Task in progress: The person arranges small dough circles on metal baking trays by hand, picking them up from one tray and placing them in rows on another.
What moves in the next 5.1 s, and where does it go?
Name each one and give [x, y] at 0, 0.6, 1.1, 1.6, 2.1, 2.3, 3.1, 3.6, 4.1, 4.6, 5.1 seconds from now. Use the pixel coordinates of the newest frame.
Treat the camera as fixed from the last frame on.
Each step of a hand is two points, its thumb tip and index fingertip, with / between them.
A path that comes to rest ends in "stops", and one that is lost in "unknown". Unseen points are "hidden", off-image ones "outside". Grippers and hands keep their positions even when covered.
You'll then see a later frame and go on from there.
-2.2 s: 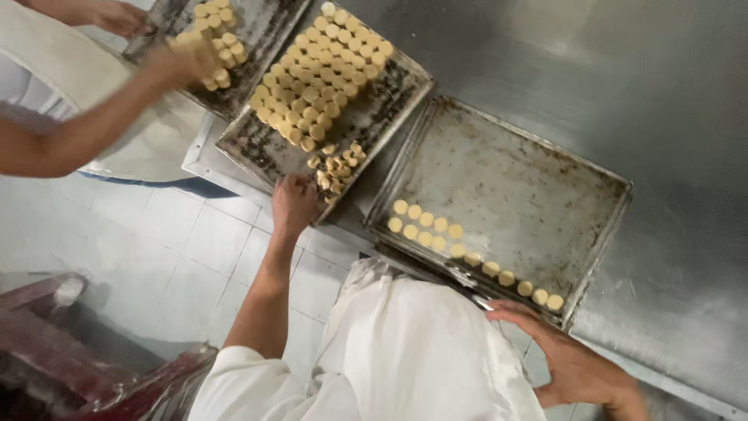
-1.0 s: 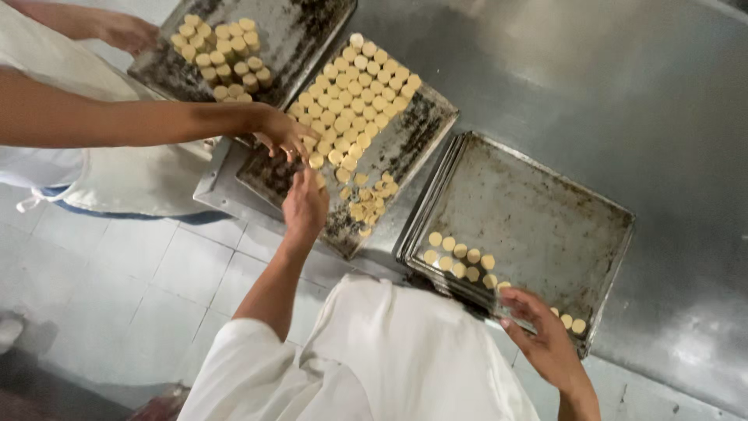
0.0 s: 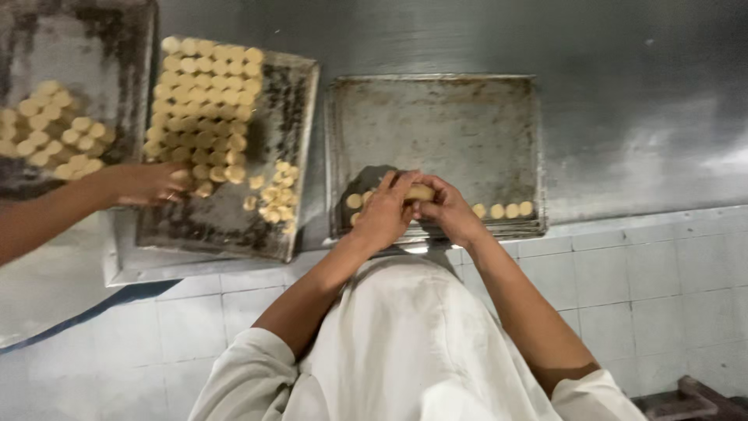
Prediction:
stack of dough circles: [418, 193] [457, 186] [472, 176] [492, 175] [498, 180] [508, 183] [528, 177] [502, 164] [508, 163] [508, 156] [516, 173]
left hand: [405, 209]/[413, 176] [442, 180]/[440, 178] [457, 178]/[451, 177] [467, 175]/[460, 173] [488, 180]/[476, 180] [497, 176]/[489, 175] [522, 171]/[513, 172] [487, 163]/[479, 166] [471, 157]/[466, 158] [487, 158]/[475, 156] [484, 167]/[481, 164]
right hand: [415, 207]/[410, 182] [465, 180]/[457, 174] [468, 181]/[464, 169] [486, 182]/[483, 167] [498, 184]/[501, 184] [510, 187]/[513, 187] [532, 179]/[530, 180] [508, 165]/[505, 169] [502, 163]/[501, 163] [505, 162]/[502, 148] [513, 174]/[506, 165]

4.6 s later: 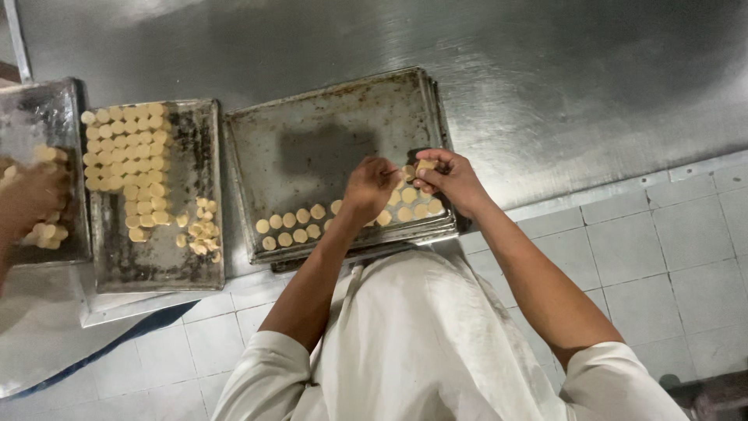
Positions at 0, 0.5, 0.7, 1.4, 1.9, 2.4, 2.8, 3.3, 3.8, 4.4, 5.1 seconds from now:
stack of dough circles: [425, 166] [439, 180] [445, 184] [428, 190] [401, 199] [392, 199] [381, 202] [363, 209] [353, 213] [338, 215] [338, 207]
left hand: [400, 174]/[392, 173] [405, 181]/[405, 178] [409, 184]/[410, 182] [395, 200]/[387, 200] [389, 203]/[388, 202] [382, 200]/[381, 196] [369, 206]/[368, 203] [350, 209]/[348, 208] [328, 218]/[325, 218] [304, 227]/[301, 229] [307, 212]/[306, 217]
right hand: [422, 173]/[420, 159] [436, 182]/[431, 174] [438, 188]/[437, 181] [424, 201]/[420, 182] [402, 204]/[396, 195] [395, 200]/[391, 191] [383, 206]/[379, 196] [372, 206]/[371, 199] [355, 212]/[362, 211] [339, 212]/[343, 213] [339, 202]/[343, 206]

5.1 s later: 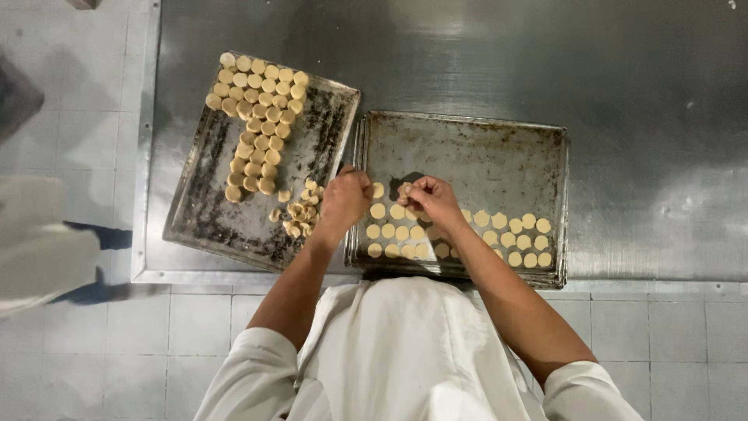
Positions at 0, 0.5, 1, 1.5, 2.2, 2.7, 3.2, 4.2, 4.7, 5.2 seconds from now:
stack of dough circles: [234, 194] [234, 194] [234, 194] [234, 194] [190, 165] [214, 159] [438, 193] [502, 190] [513, 189] [517, 192]
left hand: [373, 186]/[368, 190] [400, 189]/[392, 188] [412, 188]/[407, 187] [325, 178]/[320, 171] [210, 169]/[203, 162] [228, 170]/[214, 157] [416, 204]/[432, 178] [462, 179]/[460, 177] [461, 185]/[477, 166] [487, 190]/[484, 188]
right hand: [408, 187]/[411, 192] [414, 186]/[410, 190] [422, 188]/[420, 191] [450, 199]/[452, 189] [432, 205]/[431, 197] [432, 215]/[433, 207] [430, 203]/[427, 184] [489, 189]/[487, 178] [494, 192]/[496, 175] [494, 191]/[490, 180]

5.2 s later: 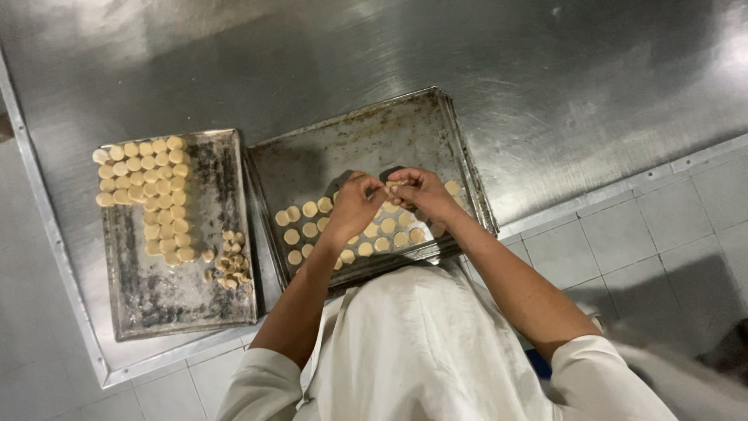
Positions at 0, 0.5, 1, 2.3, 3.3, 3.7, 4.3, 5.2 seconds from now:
stack of dough circles: [396, 186] [410, 185] [412, 186] [436, 172] [408, 174] [403, 173] [383, 182] [355, 169]
left hand: [382, 192]/[380, 191] [382, 185]/[376, 185] [402, 187]/[396, 187] [425, 172]/[421, 174] [400, 178]/[395, 177] [384, 177]/[379, 176] [375, 183]/[373, 183] [322, 181]/[317, 187]
right hand: [395, 188]/[390, 180] [407, 186]/[403, 175] [409, 189]/[406, 178] [436, 174]/[436, 163] [417, 172]/[412, 174] [408, 172]/[404, 175] [386, 180]/[380, 173] [353, 176]/[355, 170]

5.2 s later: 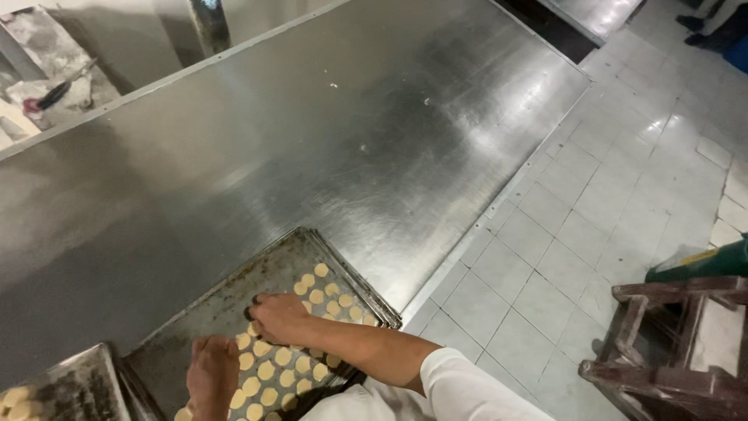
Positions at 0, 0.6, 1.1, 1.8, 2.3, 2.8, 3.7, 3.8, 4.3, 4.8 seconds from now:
stack of dough circles: [255, 316] [256, 331] [261, 320] [298, 317] [270, 331] [263, 337] [261, 351] [260, 352] [270, 344] hidden
left hand: [230, 343]/[227, 351] [250, 325]/[252, 334] [257, 320]/[255, 325] [260, 342]/[256, 343] [261, 334]/[258, 334] [255, 346]/[253, 348] [253, 364]/[252, 361] [252, 362]/[253, 358] [259, 356]/[260, 355] [255, 343]/[249, 345]
right hand: [257, 323]/[258, 317] [255, 323]/[250, 329] [262, 329]/[267, 332] [301, 314]/[303, 316] [279, 323]/[282, 325] [272, 332]/[274, 337] [264, 351]/[259, 344] [264, 348]/[263, 342] [276, 338]/[278, 341] [290, 317]/[288, 313]

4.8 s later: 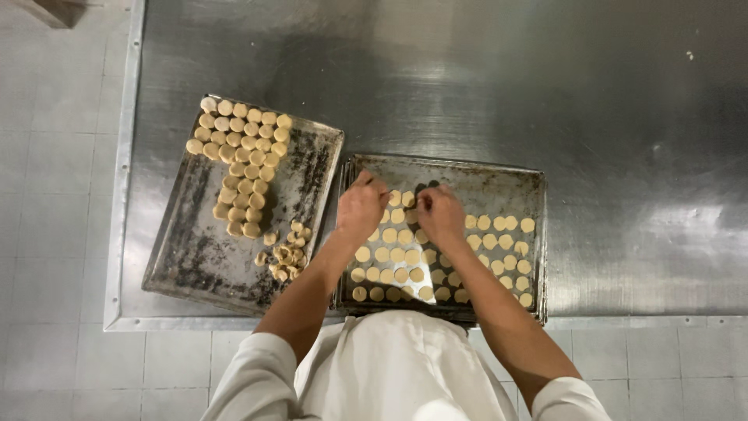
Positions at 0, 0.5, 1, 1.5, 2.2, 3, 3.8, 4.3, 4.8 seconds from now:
stack of dough circles: [235, 228] [235, 228] [204, 210] [216, 189] [406, 180] hidden [455, 176] [470, 176] [479, 177]
left hand: [390, 195]/[384, 191] [229, 206]/[214, 190] [243, 203]/[230, 199] [256, 194]/[239, 180] [362, 184]/[358, 173] [367, 178]/[360, 182] [419, 175]/[417, 172] [434, 178]/[429, 177] [443, 177]/[438, 176]
right hand: [422, 200]/[422, 196] [428, 220]/[427, 211] [424, 226]/[422, 219] [416, 229]/[413, 224] [377, 177]/[376, 168] [397, 196]/[399, 177] [427, 181]/[425, 170] [438, 185]/[436, 172] [451, 186]/[449, 173]

